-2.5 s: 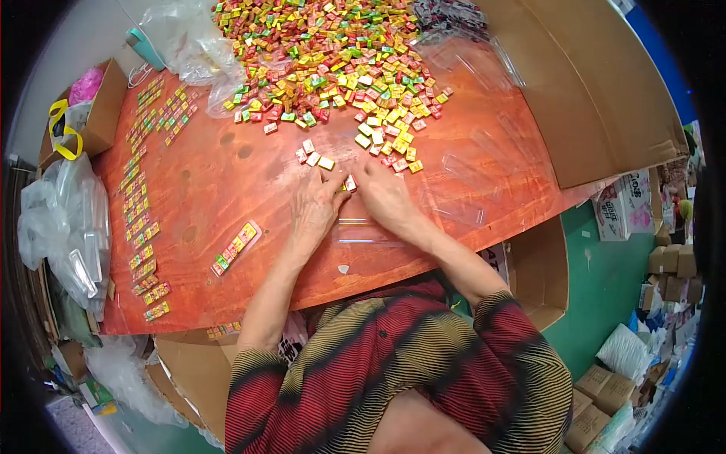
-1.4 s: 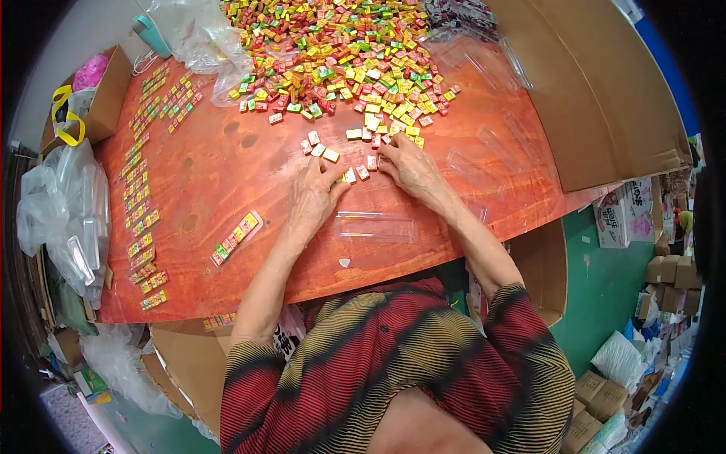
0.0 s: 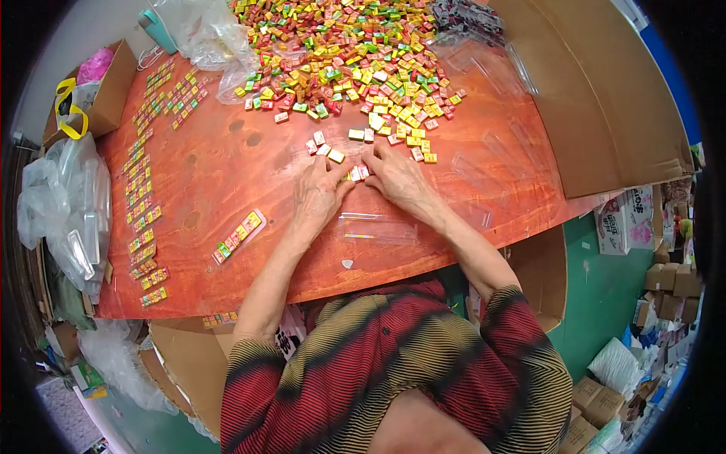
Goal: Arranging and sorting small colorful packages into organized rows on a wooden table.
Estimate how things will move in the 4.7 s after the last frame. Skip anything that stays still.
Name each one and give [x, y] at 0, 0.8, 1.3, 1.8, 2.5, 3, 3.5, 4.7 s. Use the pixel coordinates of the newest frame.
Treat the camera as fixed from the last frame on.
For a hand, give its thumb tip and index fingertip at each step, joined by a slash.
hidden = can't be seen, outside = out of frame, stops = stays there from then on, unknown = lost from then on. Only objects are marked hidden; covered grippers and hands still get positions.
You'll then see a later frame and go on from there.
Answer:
clear plastic tray: [379, 228] [379, 228] [379, 228] [375, 222] [371, 216] [348, 216] [268, 241] [209, 229]
clear plastic tray: [464, 211] [464, 211] [464, 211] [464, 211] [464, 211] [464, 211] [464, 211] [351, 227]
clear plastic tray: [476, 174] [476, 174] [476, 174] [476, 174] [476, 174] hidden hidden [445, 199]
row of colorful wrapped candies: [356, 174] [350, 178] [378, 225] [379, 225] [371, 216] [351, 216] [273, 239] [207, 231]
left hand: [351, 186]/[351, 166] [343, 193]/[347, 168] [369, 237]/[368, 214] [370, 256]/[363, 217] [368, 244]/[339, 203] [370, 246]/[357, 202] [285, 241]/[254, 217] [375, 246]/[361, 206]
right hand: [369, 180]/[374, 165] [367, 189]/[358, 166] [397, 239]/[393, 216] [393, 267]/[402, 227] unknown

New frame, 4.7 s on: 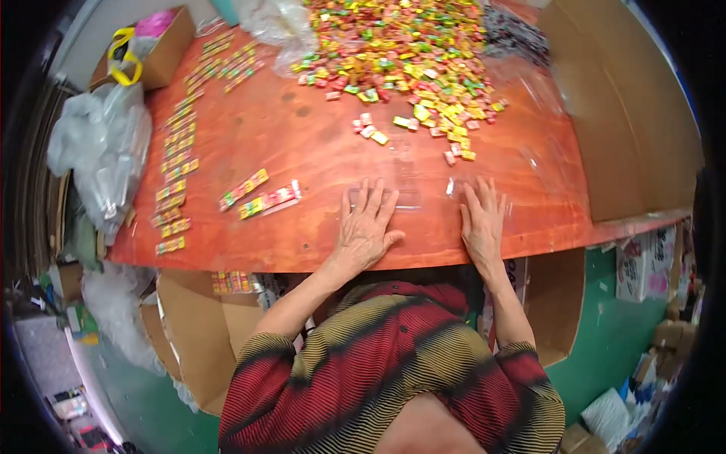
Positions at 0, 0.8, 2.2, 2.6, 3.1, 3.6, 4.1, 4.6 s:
clear plastic tray: [386, 200] [362, 206] stops
clear plastic tray: [478, 196] [495, 196] stops
row of colorful wrapped candies: hidden hidden hidden hidden hidden [346, 149] [350, 150] [368, 148]
left hand: [403, 235]/[395, 193] [326, 155]/[306, 126] [350, 148]/[349, 134] [353, 154]/[352, 143] [344, 151]/[341, 147] [351, 156]/[349, 141] [348, 164]/[347, 138] [376, 158]/[375, 136]
right hand: [467, 207]/[469, 187] [426, 180]/[425, 155] [391, 144]/[390, 137] [377, 143]/[383, 138] [352, 146]/[350, 142] [387, 145]/[391, 137] [364, 155]/[357, 134] [398, 158]/[405, 142]

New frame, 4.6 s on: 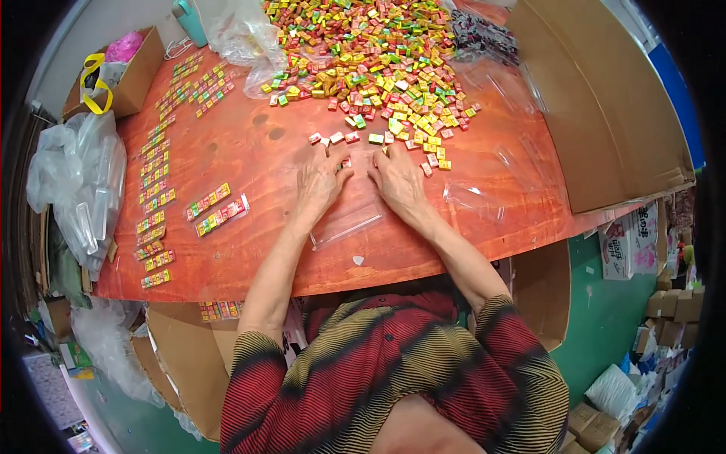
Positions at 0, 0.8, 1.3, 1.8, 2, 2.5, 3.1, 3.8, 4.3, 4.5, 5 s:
row of colorful wrapped candies: [344, 166] [373, 173] [359, 174] [377, 170] [368, 172] [345, 174] [358, 169] [361, 183] [365, 183] [360, 189] [336, 229]
left hand: [352, 174]/[349, 153] [371, 184]/[374, 159] [361, 184]/[360, 165] [376, 180]/[378, 160] [370, 183]/[369, 165] [345, 185]/[344, 169] [354, 178]/[354, 160] [349, 198]/[351, 173] [358, 196]/[360, 175] [353, 201]/[353, 181] [341, 256]/[324, 225]
right hand: [374, 173]/[380, 156] [390, 178]/[388, 163] [388, 171]/[393, 163] [393, 175]/[398, 162] [387, 167]/[394, 159] [363, 162]/[363, 160] [399, 173]/[407, 163] [387, 194]/[387, 177] [387, 188]/[382, 177] [381, 193]/[375, 181] [366, 251]/[363, 212]

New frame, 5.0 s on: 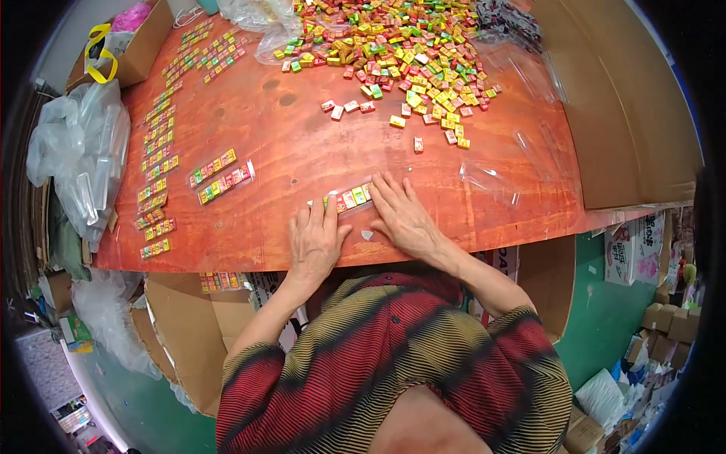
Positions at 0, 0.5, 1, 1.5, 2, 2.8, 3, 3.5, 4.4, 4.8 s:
clear plastic tray: [344, 201] [293, 211] [230, 217] [235, 213] stops
clear plastic tray: [490, 185] [490, 185] [489, 196] [396, 196] [396, 196] [365, 188] [361, 196] stops
row of colorful wrapped candies: [346, 200] [295, 211] [228, 218] [233, 213] stops
row of colorful wrapped candies: hidden hidden hidden hidden hidden hidden hidden hidden [378, 138] [358, 142]
left hand: [349, 229]/[333, 196] [324, 225]/[308, 194] [254, 212]/[241, 188] [333, 164]/[325, 137] [386, 139]/[384, 115] [376, 180]/[374, 158] [387, 143]/[382, 127] [355, 139]/[350, 134] [371, 145]/[370, 130] [354, 147]/[355, 138]
right hand: [375, 225]/[375, 185] [335, 233]/[333, 199] [467, 195]/[471, 182] [395, 159]/[394, 135] [398, 139]/[392, 124] [399, 116]/[393, 112] [395, 130]/[398, 126] [379, 111]/[379, 111] [398, 139]/[392, 123] [375, 124]/[374, 117]

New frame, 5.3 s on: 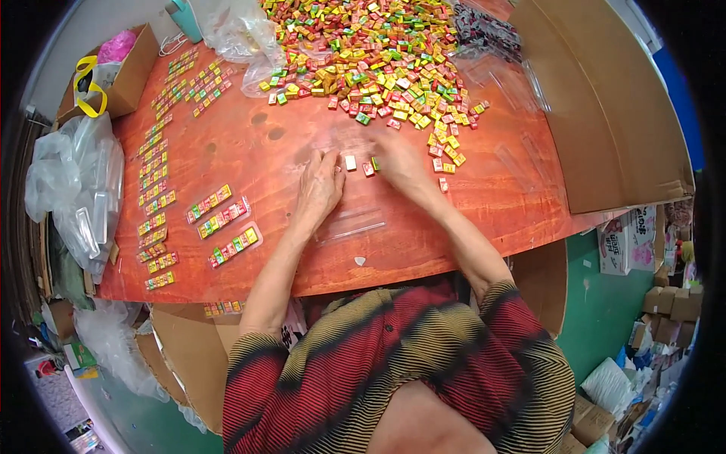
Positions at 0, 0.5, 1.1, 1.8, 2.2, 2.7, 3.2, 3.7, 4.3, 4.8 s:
clear plastic tray: [351, 225] [351, 225] [351, 225] [351, 225] [351, 225] [351, 225] [351, 225] [351, 225] [339, 221] [319, 238]
row of colorful wrapped candies: [351, 165] [367, 166] [378, 177] [379, 180] [376, 181] [380, 180] [374, 182] [351, 224] [343, 221] [320, 239]
left hand: [343, 174]/[339, 156] [369, 180]/[362, 154] [370, 185]/[370, 166] [364, 195]/[363, 165] [353, 194]/[354, 170] [363, 191]/[365, 166] [368, 189]/[373, 170] [341, 238]/[331, 211] [353, 252]/[337, 213] [350, 261]/[328, 224]
right hand: [373, 152]/[370, 141] [381, 174]/[383, 155] [408, 177]/[403, 172] [414, 179]/[410, 164] [412, 180]/[414, 177] [402, 193]/[398, 171] [387, 192]/[381, 174] [376, 232]/[367, 209] [376, 230]/[372, 211] [352, 260]/[340, 230]

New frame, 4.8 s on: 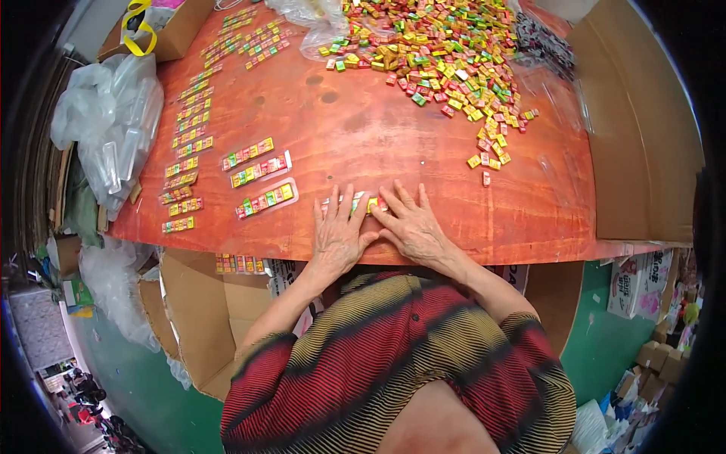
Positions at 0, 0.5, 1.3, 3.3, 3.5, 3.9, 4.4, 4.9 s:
clear plastic tray: [354, 205] [305, 216] [236, 203] [244, 205] stops
clear plastic tray: [554, 180] [545, 190] [533, 203] [444, 223] [454, 221] [444, 219] [402, 213] [385, 195]
clear plastic tray: hidden hidden hidden [509, 183] [514, 186] [499, 207] [478, 215] [471, 221]
row of colorful wrapped candies: [356, 205] [308, 215] [236, 203] [244, 205] stops
left hand: [378, 236]/[363, 195] [324, 235]/[304, 205] [259, 192]/[238, 172] [402, 229]/[404, 200] [412, 230]/[412, 198] [433, 230]/[439, 192] [387, 216]/[391, 203] [365, 194]/[372, 175]
right hand: [381, 235]/[375, 203] [365, 236]/[360, 197] [519, 203]/[531, 188] [521, 201]/[527, 198] [523, 197]/[527, 193] [520, 209]/[529, 195] [469, 208]/[461, 190] [526, 148]/[531, 140]

